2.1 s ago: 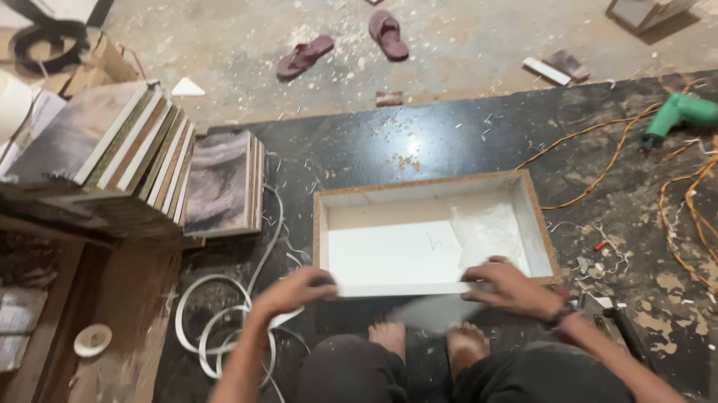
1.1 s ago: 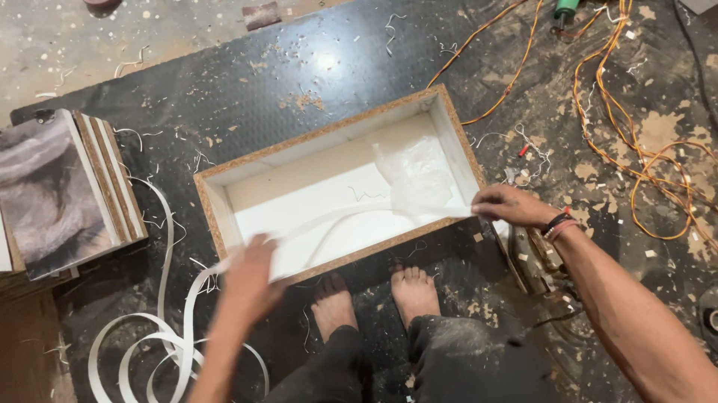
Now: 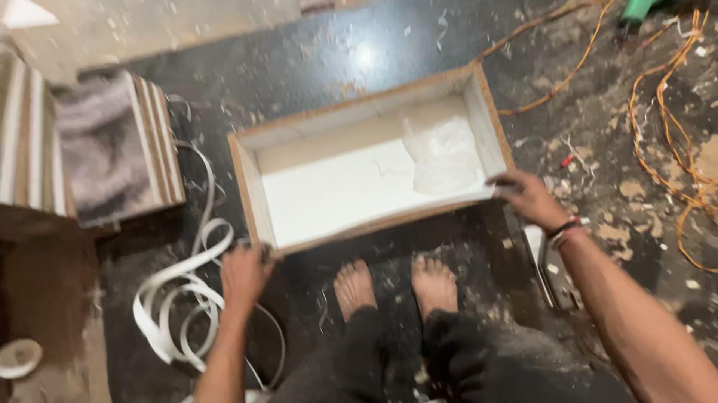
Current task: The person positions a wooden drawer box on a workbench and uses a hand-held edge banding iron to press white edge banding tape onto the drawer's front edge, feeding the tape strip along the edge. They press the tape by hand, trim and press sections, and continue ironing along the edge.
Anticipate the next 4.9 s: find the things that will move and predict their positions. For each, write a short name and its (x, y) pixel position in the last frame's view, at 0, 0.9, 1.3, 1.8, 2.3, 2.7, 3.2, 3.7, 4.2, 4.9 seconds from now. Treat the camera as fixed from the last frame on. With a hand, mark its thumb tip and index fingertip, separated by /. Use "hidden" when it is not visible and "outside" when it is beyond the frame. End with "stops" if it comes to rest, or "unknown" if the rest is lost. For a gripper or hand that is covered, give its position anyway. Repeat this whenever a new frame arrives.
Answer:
white edge banding tape: (376, 223) (389, 224) (397, 218) (368, 231) (363, 226) (366, 233) (368, 227) stops
black-handled electric iron: (546, 266) (546, 266) (546, 266) (546, 266) (546, 266) (546, 266) (546, 266) (546, 266) (568, 255) (526, 183)
left hand: (281, 262)/(268, 249) (262, 253)/(250, 248) (269, 242)/(263, 224) (426, 218)/(440, 199) (426, 217)/(431, 201) (438, 214)/(447, 198) (435, 205)/(451, 196) (437, 210)/(444, 202) stops
right hand: (488, 191)/(483, 179) (525, 184)/(536, 164) (527, 177)/(546, 151) (524, 172)/(536, 155) (524, 173)/(533, 158) (518, 169)/(525, 157) (514, 169)/(521, 161) (538, 176)/(543, 165) (584, 221)/(582, 238) (526, 142)/(532, 153)

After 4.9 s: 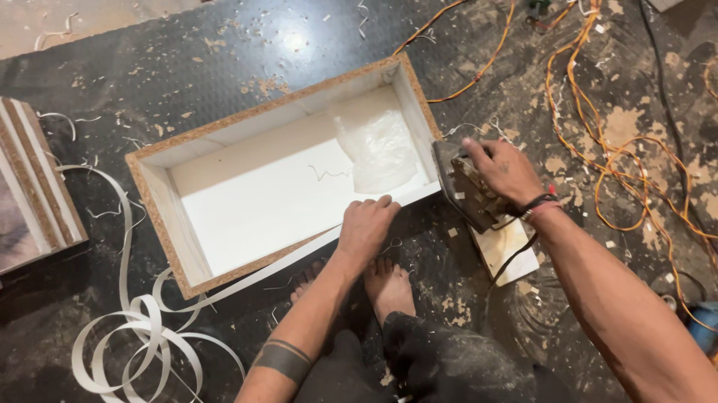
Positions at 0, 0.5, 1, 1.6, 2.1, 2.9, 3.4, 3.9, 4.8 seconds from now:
white edge banding tape: (322, 241) (318, 241) (296, 248) (437, 167) (436, 165) (441, 165) (360, 200) (282, 245) (282, 256)
black-handled electric iron: (471, 185) (439, 184) (407, 189) (380, 182) (379, 175) (384, 184) (389, 187) (387, 189) (455, 180)
left hand: (383, 218)/(392, 212) (375, 220)/(388, 209) (359, 217)/(367, 206) (358, 196)/(363, 178) (359, 200)/(361, 180) (364, 204)/(360, 182) (363, 208)/(357, 192) (355, 215)/(353, 203) (357, 225)/(353, 211)
right hand: (466, 141)/(472, 150) (425, 146)/(434, 154) (383, 165)/(374, 157) (362, 153)/(381, 168) (359, 150)/(381, 167) (362, 150)/(381, 173) (362, 151)/(379, 175) (365, 152)/(380, 173) (447, 136)/(459, 141)

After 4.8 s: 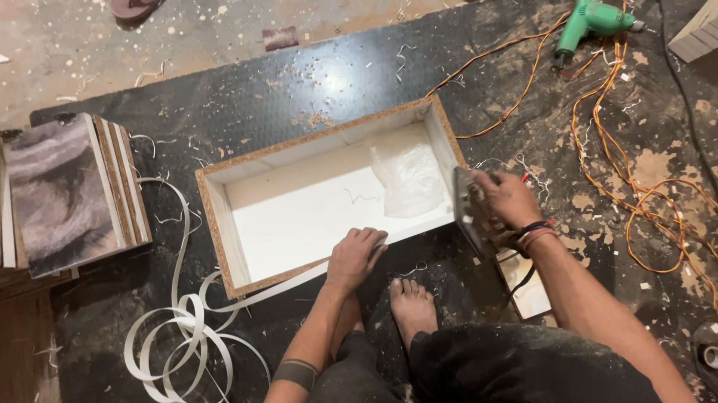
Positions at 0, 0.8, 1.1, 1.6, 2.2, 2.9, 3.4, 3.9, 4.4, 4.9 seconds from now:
white edge banding tape: (316, 271) (305, 275) (280, 287) (259, 298) (299, 271) (268, 291) (265, 287) (266, 283) (282, 254) (265, 277)
black-handled electric iron: (479, 210) (416, 228) (384, 239) (362, 243) (364, 241) (361, 240) (360, 240) (389, 234) (422, 217) (410, 227)
left hand: (386, 247)/(383, 235) (372, 251)/(365, 243) (348, 259)/(341, 252) (330, 254)/(322, 248) (348, 295)/(349, 283) (325, 262)/(315, 249) (327, 265)/(320, 254) (328, 260)/(321, 251) (357, 250)/(351, 240) (323, 264)/(318, 257)
right hand: (473, 171)/(485, 176) (401, 193)/(413, 214) (365, 204)/(381, 225) (340, 211)/(357, 231) (342, 209)/(359, 227) (339, 208)/(353, 225) (340, 210)/(358, 227) (371, 203)/(385, 216) (414, 185)/(425, 202) (397, 194)/(404, 209)

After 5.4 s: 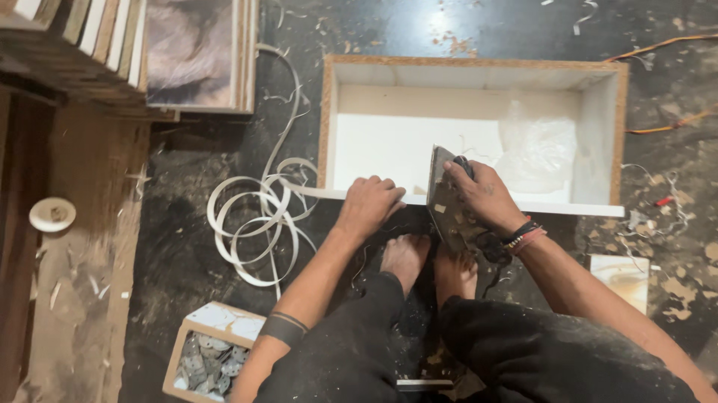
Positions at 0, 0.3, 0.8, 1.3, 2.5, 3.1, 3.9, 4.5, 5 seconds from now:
white edge banding tape: (333, 195) (371, 196) (333, 194) (322, 192) (245, 228) (242, 212) (243, 218) stops
black-handled electric iron: (454, 199) (413, 192) (360, 191) (334, 189) (333, 191) (332, 188) (415, 195) (487, 204) (483, 203)
left hand: (402, 206)/(401, 194) (358, 201)/(352, 188) (318, 193)/(308, 187) (313, 191)/(311, 189) (312, 183)/(314, 171) (288, 204)/(281, 184) (350, 201)/(351, 186) (407, 202)/(406, 197) (424, 205)/(419, 197)
right hand: (448, 164)/(453, 185) (402, 162)/(413, 183) (343, 162)/(359, 178) (317, 162)/(331, 179) (312, 158)/(329, 176) (314, 159)/(336, 174) (404, 171)/(418, 176) (483, 175)/(490, 183) (479, 177)/(491, 181)

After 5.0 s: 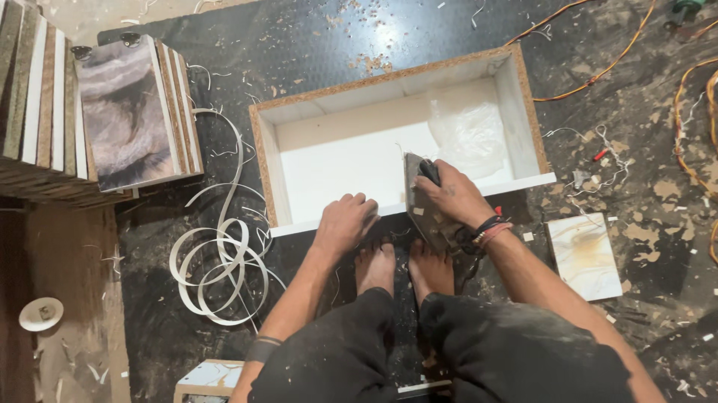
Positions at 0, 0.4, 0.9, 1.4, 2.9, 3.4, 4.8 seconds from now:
black-handled electric iron: (430, 201) (461, 198) (478, 195) (443, 204) (443, 202) (563, 182) (456, 199)
right hand: (417, 179)/(433, 179) (450, 176)/(462, 177) (465, 170)/(474, 164) (434, 185)/(442, 176) (430, 182)/(439, 186) (559, 152)/(570, 164) (445, 179)/(449, 178)

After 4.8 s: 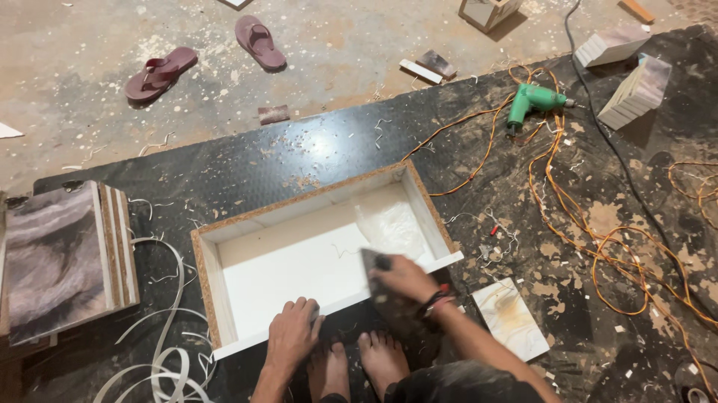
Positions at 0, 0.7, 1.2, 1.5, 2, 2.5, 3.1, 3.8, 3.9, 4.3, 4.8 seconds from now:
black-handled electric iron: (389, 289) (455, 260) (371, 295) (354, 299) (335, 304) (250, 344) (227, 352) (234, 348) (233, 347) (236, 346) (253, 338)
left hand: (323, 317)/(314, 312) (325, 318)/(317, 314) (327, 304)/(325, 300) (356, 293)/(358, 295) (331, 283)/(335, 289) (236, 327)/(232, 332) (210, 336)/(193, 341) (219, 329)/(198, 332) (219, 326)/(191, 327) (223, 324)/(197, 328) (237, 315)/(221, 319)
right hand: (375, 272)/(380, 270) (440, 236)/(453, 249) (354, 262)/(364, 284) (340, 259)/(358, 273) (377, 248)/(379, 252) (366, 285)/(374, 284) (365, 292)/(372, 290) (360, 178)/(356, 178) (357, 143)/(353, 150) (532, 133)/(520, 129) (315, 289)/(309, 288)

